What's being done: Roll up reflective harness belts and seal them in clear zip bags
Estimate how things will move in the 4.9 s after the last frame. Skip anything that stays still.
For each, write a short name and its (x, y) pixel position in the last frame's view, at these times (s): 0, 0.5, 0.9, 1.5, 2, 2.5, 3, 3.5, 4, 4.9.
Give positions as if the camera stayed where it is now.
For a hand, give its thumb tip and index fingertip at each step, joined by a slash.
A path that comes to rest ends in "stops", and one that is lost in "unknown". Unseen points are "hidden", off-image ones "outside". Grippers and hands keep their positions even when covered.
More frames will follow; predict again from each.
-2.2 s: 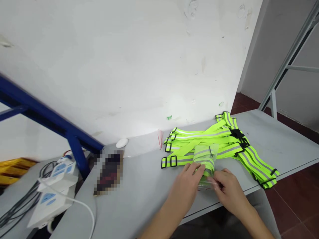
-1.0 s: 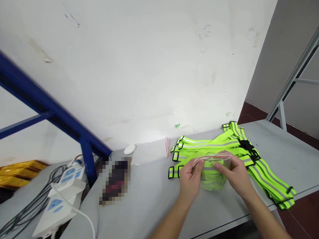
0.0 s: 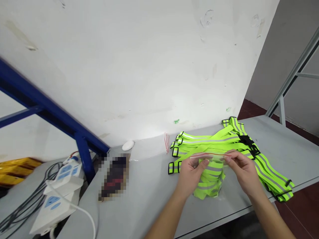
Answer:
clear zip bag with rolled neon harness: (210, 177) (212, 178) (214, 181) (217, 184) (215, 179) (215, 179) (213, 180) (213, 186) (213, 191) (211, 189)
left hand: (210, 159)/(213, 154) (213, 163)/(210, 155) (218, 168)/(211, 154) (215, 164)/(211, 162) (205, 157)/(207, 158) (201, 154)/(202, 156) (209, 157)/(209, 156) (213, 160)/(213, 159) (214, 162)/(214, 162) (205, 155)/(204, 161)
right hand: (226, 158)/(226, 161) (223, 160)/(223, 162) (220, 164)/(220, 161) (225, 163)/(225, 162) (225, 158)/(224, 161) (226, 157)/(224, 159) (224, 159)/(223, 161) (221, 163)/(221, 163) (219, 164)/(220, 168) (213, 161)/(214, 160)

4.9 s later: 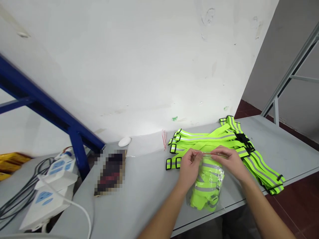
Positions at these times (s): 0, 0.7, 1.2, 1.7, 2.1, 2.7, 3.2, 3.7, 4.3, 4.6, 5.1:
clear zip bag with rolled neon harness: (207, 183) (198, 179) (202, 181) (202, 178) (196, 182) (202, 181) (224, 127) (210, 129) (196, 131) stops
left hand: (202, 150)/(201, 156) (194, 147)/(193, 155) (200, 150)/(198, 157) (197, 147)/(197, 153) (199, 151)/(198, 153) (200, 149)/(204, 149) (204, 135)/(203, 132) (212, 159)/(204, 147) (196, 130)/(192, 125) (200, 134)/(193, 127) (199, 136)/(193, 128)
right hand: (210, 156)/(211, 156) (206, 156)/(209, 160) (219, 161)/(223, 166) (224, 156)/(222, 159) (204, 157)/(210, 163) (213, 159)/(217, 166) (239, 123)/(238, 127) unknown

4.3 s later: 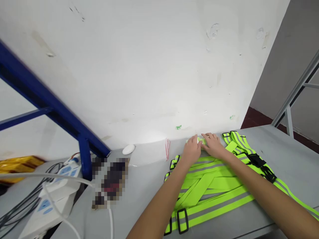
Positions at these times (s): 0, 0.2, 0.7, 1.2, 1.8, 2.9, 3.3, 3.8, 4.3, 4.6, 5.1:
neon reflective harness belt: (227, 189) (227, 189) (227, 189) (227, 189) (227, 189) (227, 189) (227, 189) (237, 188) (236, 188) (235, 188) (233, 186)
left hand: (201, 141)/(197, 135) (205, 145)/(198, 137) (204, 147)/(198, 138) (204, 144)/(198, 136) (253, 149)/(246, 139) (251, 156)/(260, 152) (252, 155)/(260, 152) (251, 154)/(261, 152) (254, 158)/(264, 156) (254, 159)/(265, 156) (252, 159)/(262, 153)
right hand: (200, 144)/(200, 135) (204, 147)/(205, 135) (203, 149)/(205, 136) (205, 146)/(205, 134) (261, 187)/(257, 173) (265, 168)/(270, 166) (264, 168)/(264, 164) (274, 168)/(268, 164) (275, 166)/(273, 170) (275, 164)/(273, 168) (269, 160)/(270, 165)

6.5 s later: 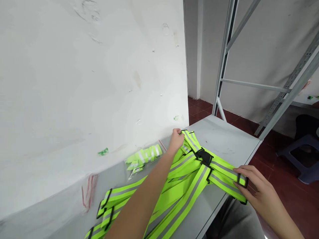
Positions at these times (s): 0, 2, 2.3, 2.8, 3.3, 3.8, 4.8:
right hand: (239, 183)/(234, 172) (223, 169)/(226, 168) (232, 189)/(230, 177) (226, 181)/(229, 172) (234, 177)/(234, 166) (235, 187)/(234, 176) (244, 182)/(233, 178)

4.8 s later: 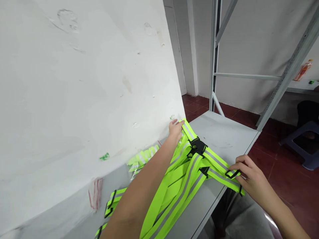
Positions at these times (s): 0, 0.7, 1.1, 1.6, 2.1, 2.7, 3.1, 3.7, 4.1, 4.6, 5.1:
neon reflective harness belt: (186, 173) (186, 174) (186, 178) (188, 176) (194, 174) (190, 174) (187, 171) (174, 181) (181, 181) (176, 186) (145, 207)
left hand: (184, 121)/(178, 119) (182, 120)/(177, 119) (186, 119)/(181, 117) (196, 124)/(188, 123) (209, 157)/(208, 155) (194, 155)/(197, 143) (194, 160)/(195, 145) (182, 175)/(178, 165) (188, 185)/(180, 158) (174, 172)/(171, 158) (141, 183)/(132, 182)
right hand: (240, 174)/(229, 171) (244, 181)/(234, 185) (219, 171)/(217, 169) (195, 147)/(200, 142) (201, 141)/(203, 147) (202, 151)/(206, 148) (199, 156)/(200, 152) (188, 172)/(175, 159) (186, 171)/(178, 163) (176, 169)/(177, 170) (151, 167)/(148, 156)

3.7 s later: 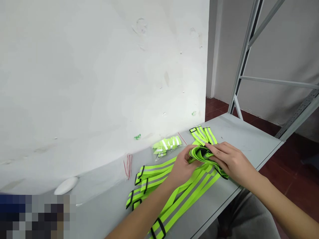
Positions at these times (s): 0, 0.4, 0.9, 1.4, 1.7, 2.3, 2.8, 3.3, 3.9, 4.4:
neon reflective harness belt: (199, 163) (204, 165) (202, 166) (180, 174) (160, 185) (152, 190) (154, 188) (155, 185) (149, 185) (149, 185)
left hand: (206, 160)/(202, 152) (210, 170)/(204, 146) (201, 155)/(198, 144) (178, 156)/(168, 155) (147, 178)/(138, 184) (148, 199)/(146, 178) (144, 194)/(148, 182) (148, 192)/(155, 191) (151, 192)/(152, 181) (145, 193)/(152, 191)
right hand: (213, 158)/(203, 144) (209, 157)/(203, 149) (204, 152)/(204, 154) (190, 143)/(184, 136) (170, 186)/(181, 168) (156, 164)/(152, 160) (152, 177)/(152, 171) (154, 179)/(145, 174) (154, 178)/(148, 179) (161, 176)/(139, 181)

